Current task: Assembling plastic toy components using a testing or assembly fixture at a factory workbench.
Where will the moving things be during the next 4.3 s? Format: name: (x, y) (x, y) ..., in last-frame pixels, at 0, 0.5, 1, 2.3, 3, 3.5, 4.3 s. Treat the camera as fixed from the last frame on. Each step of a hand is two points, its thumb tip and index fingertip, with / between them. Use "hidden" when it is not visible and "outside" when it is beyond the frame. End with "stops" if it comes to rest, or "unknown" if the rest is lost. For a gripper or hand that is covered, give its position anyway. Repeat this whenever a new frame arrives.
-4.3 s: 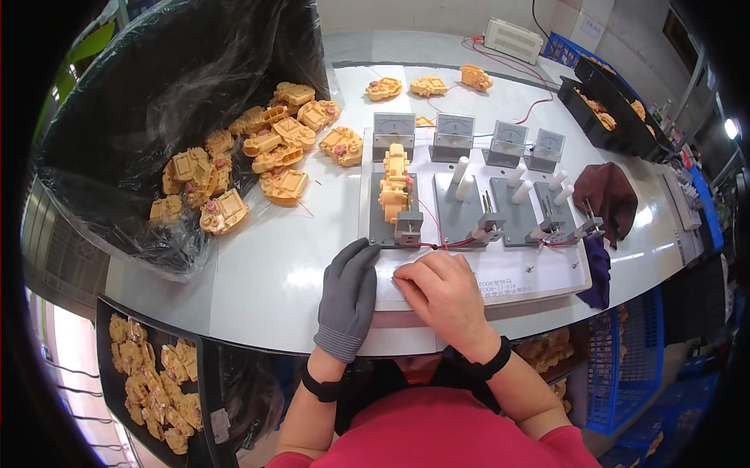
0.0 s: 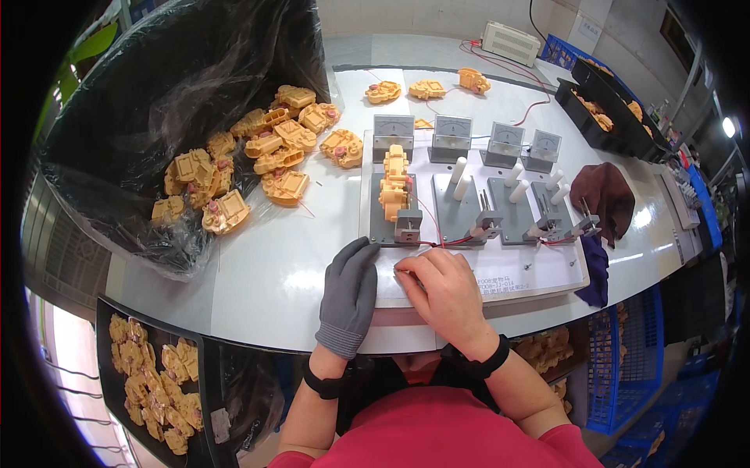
yellow plastic toy gearbox: (395, 184) (395, 184) (395, 184) (335, 159) (332, 163) (435, 256) (522, 378)
right hand: (404, 276)/(407, 271) (404, 276)/(407, 271) (403, 279)/(406, 269) (359, 261)/(366, 234) (354, 256)/(364, 234) (382, 307)/(392, 240) (521, 377)/(517, 376)

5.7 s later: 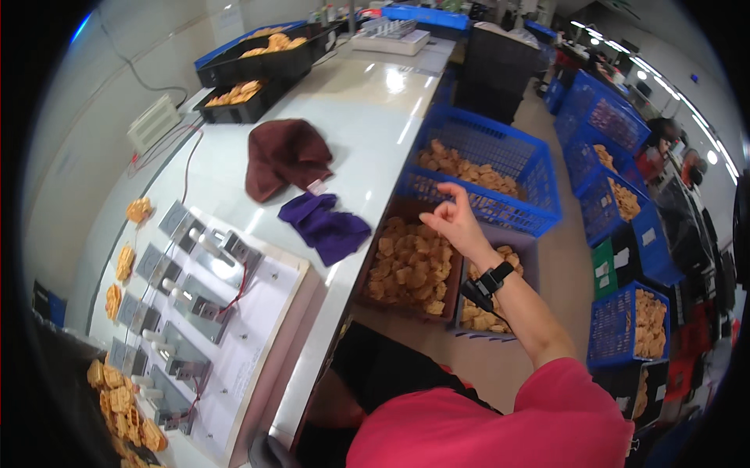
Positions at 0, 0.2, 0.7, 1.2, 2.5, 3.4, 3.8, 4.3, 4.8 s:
left hand: (272, 440)/(263, 437) (272, 440)/(257, 437) (281, 433)/(257, 429) (283, 428)/(254, 424) (226, 466)/(218, 463) outside outside outside/(194, 464) outside/(192, 441)
right hand: (423, 214)/(437, 189) (449, 138)/(479, 101) (620, 10)/outside unknown

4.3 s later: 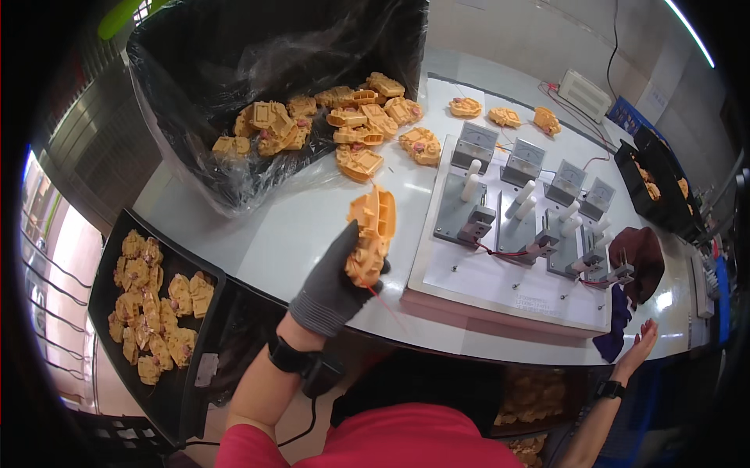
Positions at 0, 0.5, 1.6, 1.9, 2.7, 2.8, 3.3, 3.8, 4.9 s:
yellow plastic toy gearbox: (370, 238) (390, 256) (342, 239) (349, 235) (399, 172) (438, 158) (469, 192) (477, 181) (477, 181)
yellow plastic toy gearbox: (359, 161) (359, 161) (359, 161) (359, 161) (359, 161) (359, 161) (359, 161) (358, 166) (336, 163)
left hand: (345, 226)/(372, 228) (368, 240)/(418, 234) (322, 243)/(367, 224) (326, 218)/(373, 203) (387, 150)/(399, 152) (430, 140)/(431, 131) (477, 186)/(490, 161) (366, 188)/(359, 156) (312, 155)/(324, 147)
right hand: (654, 327)/(651, 320) (545, 337)/(535, 338) (483, 289)/(490, 268) (482, 276)/(497, 243) (457, 269)/(467, 240) (455, 270)/(467, 240) (452, 271)/(465, 238) (440, 274)/(446, 263) (445, 275)/(452, 263)

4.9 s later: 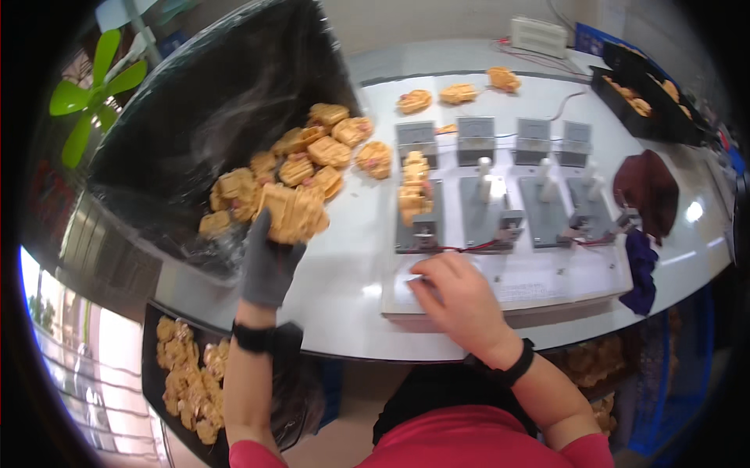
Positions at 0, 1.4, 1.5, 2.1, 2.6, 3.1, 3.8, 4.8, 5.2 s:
yellow plastic toy gearbox: (293, 213) (520, 310) (520, 309) (486, 346) (471, 308) (446, 279) (408, 267) (456, 166) (464, 182)
left hand: (268, 215)/(280, 202) (471, 314)/(466, 268) (471, 314)/(466, 268) (451, 319)/(457, 291) (431, 284)/(472, 288) (417, 265)/(461, 254) (371, 246)/(427, 235) (434, 152)/(427, 122) (440, 147)/(460, 125)
right hand: (415, 289)/(419, 274) (486, 340)/(495, 332) (486, 342)/(495, 333) (508, 331)/(518, 327) (597, 296)/(596, 286) (552, 300)/(552, 310) (532, 297)/(534, 285) (469, 267)/(474, 234) (471, 260)/(479, 230)

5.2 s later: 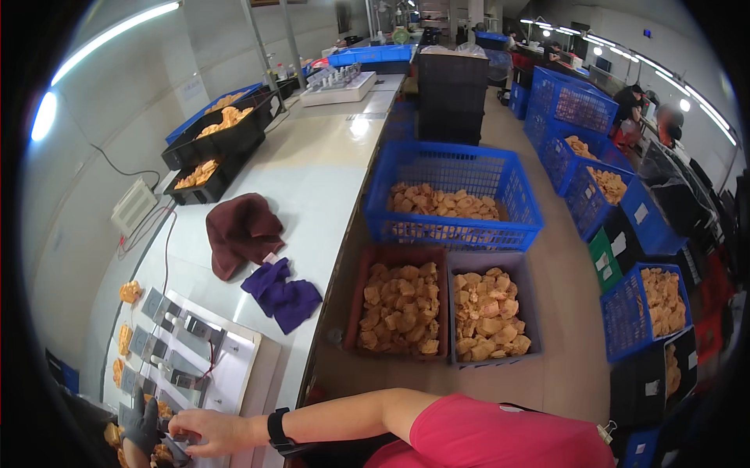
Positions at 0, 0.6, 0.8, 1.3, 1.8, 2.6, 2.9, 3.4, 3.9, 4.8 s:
right hand: (195, 452)/(178, 435) (215, 429)/(217, 426) (218, 429)/(220, 426) (225, 438)/(219, 438) (219, 436)/(214, 431) (185, 414)/(169, 407) (156, 415)/(145, 394) (170, 420)/(166, 401) (218, 454)/(221, 441) (230, 432)/(238, 428)

